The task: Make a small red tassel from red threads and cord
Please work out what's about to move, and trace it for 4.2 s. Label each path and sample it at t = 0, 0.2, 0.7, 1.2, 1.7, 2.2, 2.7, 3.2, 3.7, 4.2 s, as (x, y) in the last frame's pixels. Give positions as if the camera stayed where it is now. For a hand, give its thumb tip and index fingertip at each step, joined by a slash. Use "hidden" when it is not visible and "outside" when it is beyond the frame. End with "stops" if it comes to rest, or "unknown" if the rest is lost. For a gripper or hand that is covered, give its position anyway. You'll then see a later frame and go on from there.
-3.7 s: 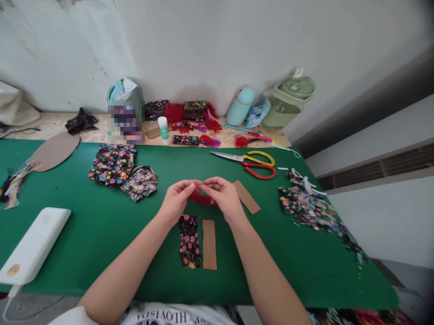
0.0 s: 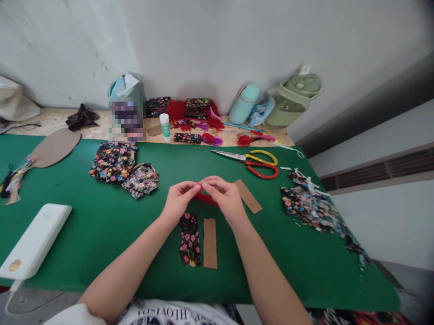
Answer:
small red cord tassel with gold tip: (201, 185) (200, 185) (202, 185) (197, 189) (200, 187) (201, 186) (200, 186) (200, 186) (190, 183) (191, 185)
left hand: (204, 186)/(202, 188) (204, 186)/(202, 189) (204, 186)/(203, 188) (197, 193)/(198, 181) (204, 188)/(200, 186) (205, 187)/(200, 191) (205, 186)/(201, 191) (203, 186)/(197, 191) (192, 179)/(188, 183) (192, 179)/(188, 183)
right hand: (202, 184)/(200, 188) (201, 184)/(200, 188) (203, 182)/(201, 186) (198, 187)/(198, 191) (201, 184)/(201, 188) (203, 183)/(202, 187) (203, 183)/(201, 186) (203, 183)/(201, 185) (205, 190)/(204, 192) (205, 193)/(201, 199)

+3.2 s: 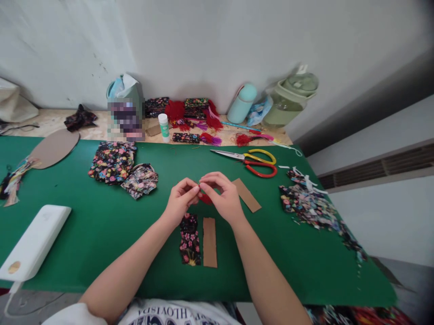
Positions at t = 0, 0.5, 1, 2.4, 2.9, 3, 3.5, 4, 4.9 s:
small red cord tassel with gold tip: (199, 185) (189, 183) (190, 184) (200, 186) (197, 184) (198, 185) stops
left hand: (202, 185)/(197, 190) (191, 179)/(187, 183) (192, 179)/(188, 182) (203, 186)/(198, 191) (198, 183)/(194, 188) (199, 183)/(196, 187) (201, 185)/(199, 188) (200, 187)/(199, 189) (197, 186)/(202, 189)
right hand: (202, 182)/(200, 185) (205, 190)/(203, 192) (204, 193)/(200, 198) (214, 178)/(221, 177) (229, 174)/(235, 175) (217, 178)/(226, 179) (197, 192)/(209, 189) (198, 190)/(208, 187) (200, 187)/(203, 183)

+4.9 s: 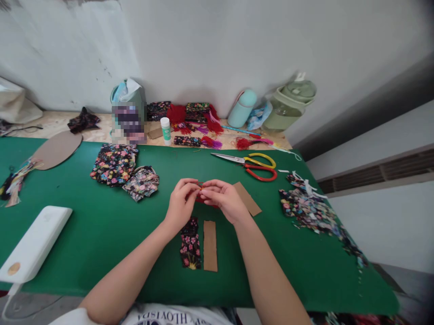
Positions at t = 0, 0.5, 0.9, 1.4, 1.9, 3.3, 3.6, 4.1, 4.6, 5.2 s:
small red cord tassel with gold tip: (201, 190) (201, 189) (204, 190) (205, 189) (202, 188) (194, 189) (195, 187) (191, 186) stops
left hand: (198, 189)/(203, 192) (197, 190)/(202, 193) (199, 193)/(205, 197) (200, 192)/(205, 195) (202, 188)/(200, 190) (195, 184)/(195, 185) (195, 184)/(195, 185) (193, 182)/(192, 185) stops
right hand: (201, 190)/(204, 186) (205, 186)/(204, 187) (203, 188)/(206, 191) (206, 184)/(209, 185) (202, 190)/(205, 189) (196, 195)/(197, 193) stops

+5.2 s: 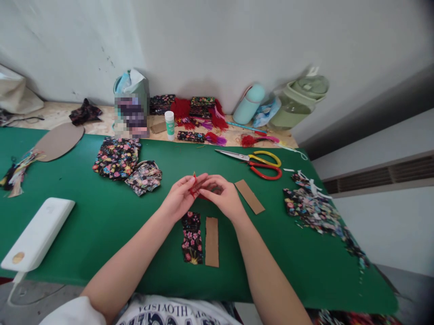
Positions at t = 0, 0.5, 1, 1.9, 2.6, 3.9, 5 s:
small red cord tassel with gold tip: (195, 183) (195, 184) (195, 184) (194, 183) (198, 183) (204, 183) (202, 185)
left hand: (196, 178)/(195, 180) (198, 177)/(194, 181) (198, 177)/(195, 181) (197, 177)/(194, 180) (200, 178)/(197, 182) (209, 185)/(203, 189) (209, 185)/(203, 191)
right hand: (200, 190)/(201, 189) (201, 188)/(198, 189) (201, 190)/(200, 192) (219, 179)/(219, 183) (220, 178)/(217, 175) (209, 183)/(203, 186) (207, 184)/(201, 187)

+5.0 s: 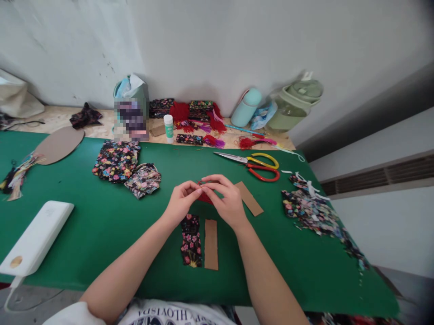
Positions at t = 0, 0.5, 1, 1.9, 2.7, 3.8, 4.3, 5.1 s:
left hand: (207, 188)/(202, 193) (202, 188)/(201, 188) (198, 201)/(205, 184) (199, 190)/(202, 193) (205, 189)/(201, 193) (201, 184)/(196, 187) (201, 183)/(195, 186) (204, 185)/(198, 188)
right hand: (205, 186)/(200, 190) (206, 184)/(204, 188) (202, 189)/(199, 194) (204, 186)/(201, 191) (208, 185)/(204, 188) (212, 182)/(211, 184) (209, 193)/(210, 195) (211, 185)/(212, 190)

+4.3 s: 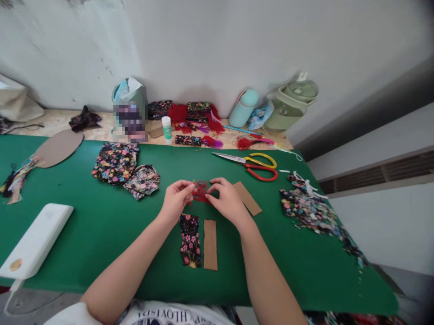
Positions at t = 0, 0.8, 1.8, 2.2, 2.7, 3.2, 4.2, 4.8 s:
left hand: (198, 184)/(193, 187) (201, 185)/(197, 189) (203, 189)/(199, 192) (204, 190)/(199, 193) (203, 189)/(197, 192) (200, 186)/(194, 190) (201, 187)/(199, 189) (199, 190)/(204, 191)
right hand: (208, 194)/(208, 196) (209, 185)/(210, 190) (207, 186)/(205, 186) (208, 185)/(207, 189) (213, 180)/(213, 184) (229, 177)/(230, 178) (200, 189)/(206, 187) (203, 184)/(201, 186)

